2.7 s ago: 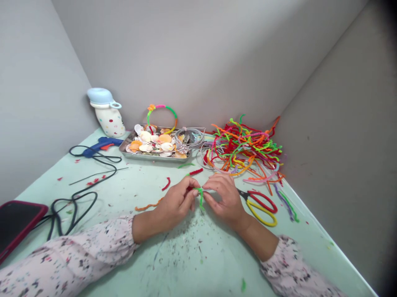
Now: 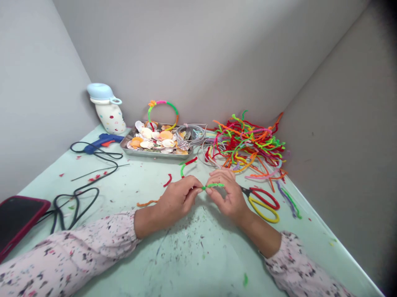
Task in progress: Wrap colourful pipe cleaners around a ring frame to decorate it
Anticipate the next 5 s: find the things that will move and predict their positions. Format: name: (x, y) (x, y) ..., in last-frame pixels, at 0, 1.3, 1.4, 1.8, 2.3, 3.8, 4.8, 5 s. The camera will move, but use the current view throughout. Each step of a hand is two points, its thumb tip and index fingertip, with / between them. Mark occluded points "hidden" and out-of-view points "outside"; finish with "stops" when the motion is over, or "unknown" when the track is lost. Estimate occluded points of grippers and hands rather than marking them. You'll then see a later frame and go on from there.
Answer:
green pipe cleaner: (210, 186) (206, 179) (206, 179) (206, 179) (204, 180) (204, 188) stops
right hand: (208, 189)/(208, 189) (208, 186)/(206, 185) (208, 186)/(206, 185) (208, 187)/(206, 185) (208, 186)/(205, 184) (209, 187)/(205, 189) (212, 187)/(206, 181) (209, 186)/(207, 181)

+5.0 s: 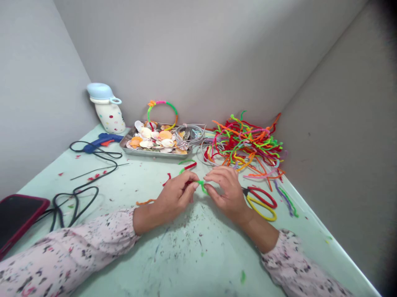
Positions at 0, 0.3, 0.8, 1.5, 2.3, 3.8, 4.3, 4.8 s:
left hand: (197, 184)/(199, 186) (198, 185)/(198, 187) (198, 186)/(198, 189) (197, 186)/(199, 189) (198, 188)/(199, 191) (200, 193)/(197, 193) (198, 189)/(198, 189) (197, 185)/(196, 186)
right hand: (207, 185)/(205, 180) (206, 185)/(205, 182) (206, 186)/(205, 184) (204, 189)/(204, 184) (204, 187)/(204, 188) (206, 187)/(206, 192) (209, 183)/(208, 183) (205, 187)/(205, 185)

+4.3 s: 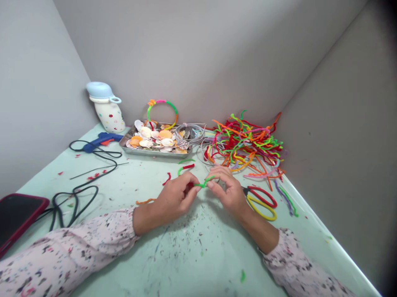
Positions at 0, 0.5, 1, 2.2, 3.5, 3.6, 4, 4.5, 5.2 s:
right hand: (208, 183)/(208, 182) (205, 187)/(205, 184) (204, 185)/(205, 184) (204, 186)/(204, 186) (206, 184)/(205, 191) (205, 185)/(205, 192) (205, 185)/(205, 193) (206, 185)/(207, 194) (206, 188)/(203, 183)

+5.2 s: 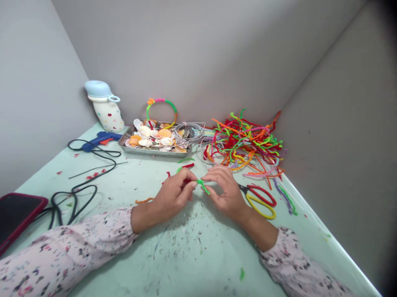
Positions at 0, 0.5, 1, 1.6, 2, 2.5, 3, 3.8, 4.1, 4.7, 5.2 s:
right hand: (206, 187)/(202, 181) (205, 185)/(202, 183) (206, 186)/(204, 186) (204, 187)/(206, 188) (204, 186)/(208, 192) (206, 183)/(207, 191) (204, 187)/(207, 181) (203, 185)/(204, 183) (204, 187)/(204, 185) (205, 184)/(203, 189) (206, 183)/(202, 190)

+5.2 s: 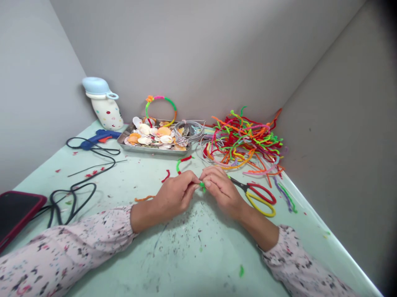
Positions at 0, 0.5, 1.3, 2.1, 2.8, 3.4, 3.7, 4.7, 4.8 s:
right hand: (206, 182)/(202, 188) (205, 189)/(201, 183) (204, 186)/(203, 188) (204, 185)/(205, 192) (206, 182)/(206, 180) stops

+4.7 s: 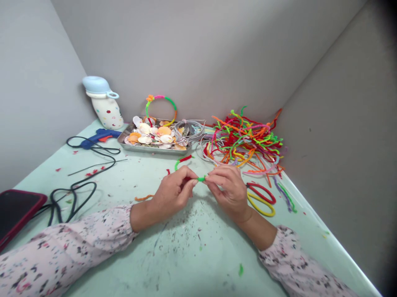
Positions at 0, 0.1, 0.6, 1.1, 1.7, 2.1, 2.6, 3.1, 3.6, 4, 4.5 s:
right hand: (208, 181)/(204, 180) (208, 181)/(204, 180) (207, 181)/(204, 180) (205, 185)/(205, 182) (206, 182)/(205, 188) (206, 182)/(203, 188) (205, 187)/(201, 182) (205, 184)/(203, 182) (203, 187)/(204, 187) stops

